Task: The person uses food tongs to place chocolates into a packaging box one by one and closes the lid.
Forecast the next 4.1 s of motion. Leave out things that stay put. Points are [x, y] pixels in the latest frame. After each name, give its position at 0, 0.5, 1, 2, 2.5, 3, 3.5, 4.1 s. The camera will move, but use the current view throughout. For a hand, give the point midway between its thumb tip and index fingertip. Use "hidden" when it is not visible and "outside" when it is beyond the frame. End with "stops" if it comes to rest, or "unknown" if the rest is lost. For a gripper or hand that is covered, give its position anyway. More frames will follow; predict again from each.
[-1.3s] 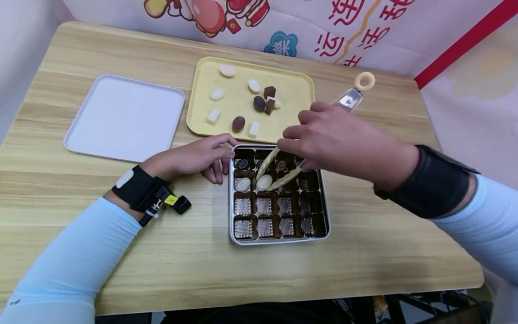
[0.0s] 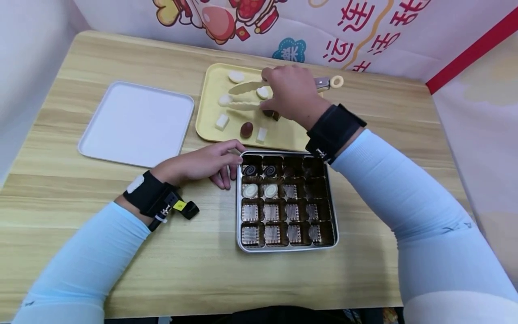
yellow-tipped metal food tongs: [279, 93] [274, 95] [330, 126] [370, 182] [368, 175] [367, 177] [368, 171] [330, 120]
white oval chocolate: [225, 100] [225, 100] [262, 121] [298, 186] [297, 186] [296, 185] [295, 189] [295, 189]
right hand: [261, 97] [255, 100] [305, 125] [346, 186] [344, 181] [345, 184] [343, 175] [303, 127]

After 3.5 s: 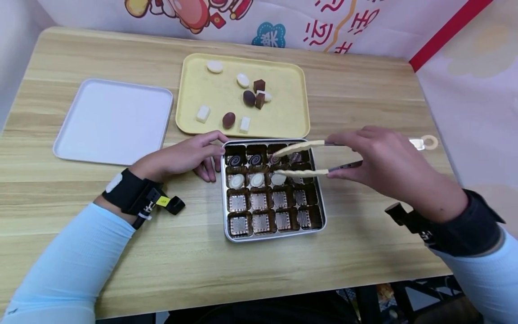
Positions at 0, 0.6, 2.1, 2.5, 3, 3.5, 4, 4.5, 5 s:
yellow-tipped metal food tongs: [348, 155] [309, 105] [293, 98] [347, 126] [377, 160] [363, 152] [366, 149] [326, 99] [301, 99]
white rectangular chocolate: [244, 124] [244, 124] [241, 123] [274, 137] [300, 172] [299, 173] [297, 178] stops
right hand: [324, 160] [282, 114] [270, 113] [319, 135] [344, 172] [330, 172] [331, 171] [294, 104] [278, 106]

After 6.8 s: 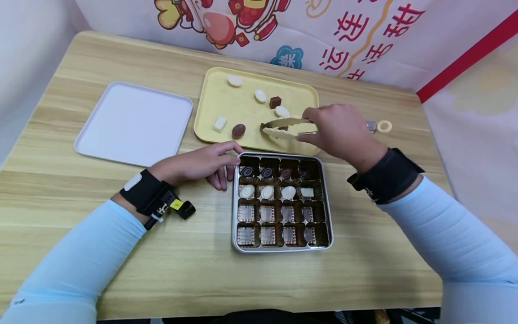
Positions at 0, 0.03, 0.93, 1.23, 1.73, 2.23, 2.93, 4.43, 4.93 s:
yellow-tipped metal food tongs: [321, 128] [321, 129] [327, 136] [333, 129] [351, 122] [342, 127] [341, 137] [325, 144] [297, 128]
dark oval chocolate: [264, 128] [263, 127] [273, 128] [281, 127] [287, 131] [287, 130] [267, 139] [245, 213] [245, 213]
right hand: [297, 132] [297, 132] [307, 134] [320, 131] [328, 127] [317, 132] [312, 141] [291, 151] [274, 131]

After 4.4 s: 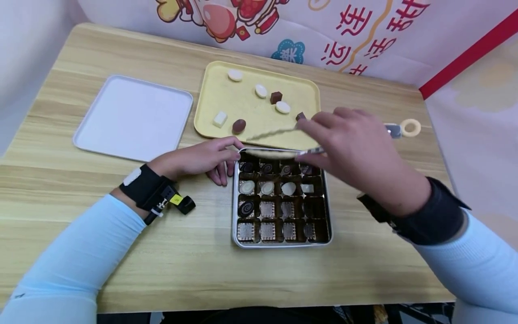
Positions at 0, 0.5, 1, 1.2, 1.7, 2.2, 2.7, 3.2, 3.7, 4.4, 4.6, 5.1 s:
yellow-tipped metal food tongs: [325, 140] [297, 123] [296, 119] [301, 126] [324, 131] [320, 127] [322, 120] [344, 151] [335, 174] [332, 165] [342, 130] [345, 110]
brown oval chocolate: [239, 126] [239, 126] [241, 120] [245, 121] [265, 125] [265, 125] [269, 121] [271, 160] [269, 206] [264, 209] stops
right hand: [291, 147] [275, 127] [274, 123] [281, 127] [305, 129] [299, 130] [300, 125] [315, 156] [305, 187] [301, 178] [310, 137] [323, 105]

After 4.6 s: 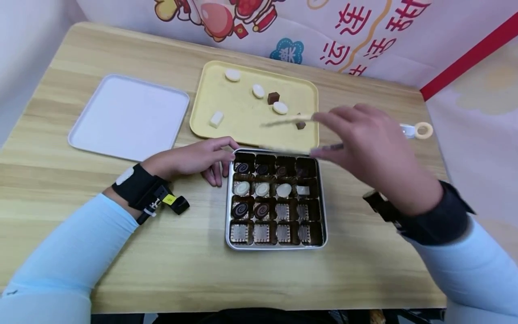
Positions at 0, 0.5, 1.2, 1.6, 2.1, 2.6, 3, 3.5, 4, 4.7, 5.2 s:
yellow-tipped metal food tongs: [340, 132] [343, 111] [353, 133] [346, 135] [324, 108] [324, 114] [332, 137] [336, 137] [335, 128] [331, 143] [330, 144]
brown square chocolate: [274, 98] [274, 98] [274, 98] [274, 98] [274, 98] [278, 98] [280, 127] [279, 129] [277, 126] [276, 134] [276, 134]
right hand: [307, 139] [321, 105] [329, 129] [326, 130] [305, 105] [306, 110] [314, 135] [316, 134] [315, 129] [309, 139] [311, 140]

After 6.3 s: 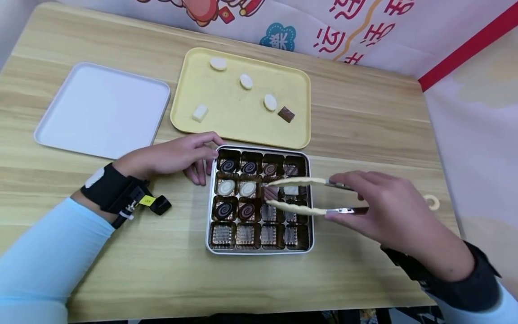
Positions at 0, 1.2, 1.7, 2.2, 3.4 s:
yellow-tipped metal food tongs: [348, 199] [347, 220] [345, 219] [340, 221] [351, 219]
brown square chocolate: [271, 193] [269, 208] [269, 208] [263, 208] [270, 207]
right hand: [323, 198] [323, 219] [323, 218] [321, 220] [326, 219]

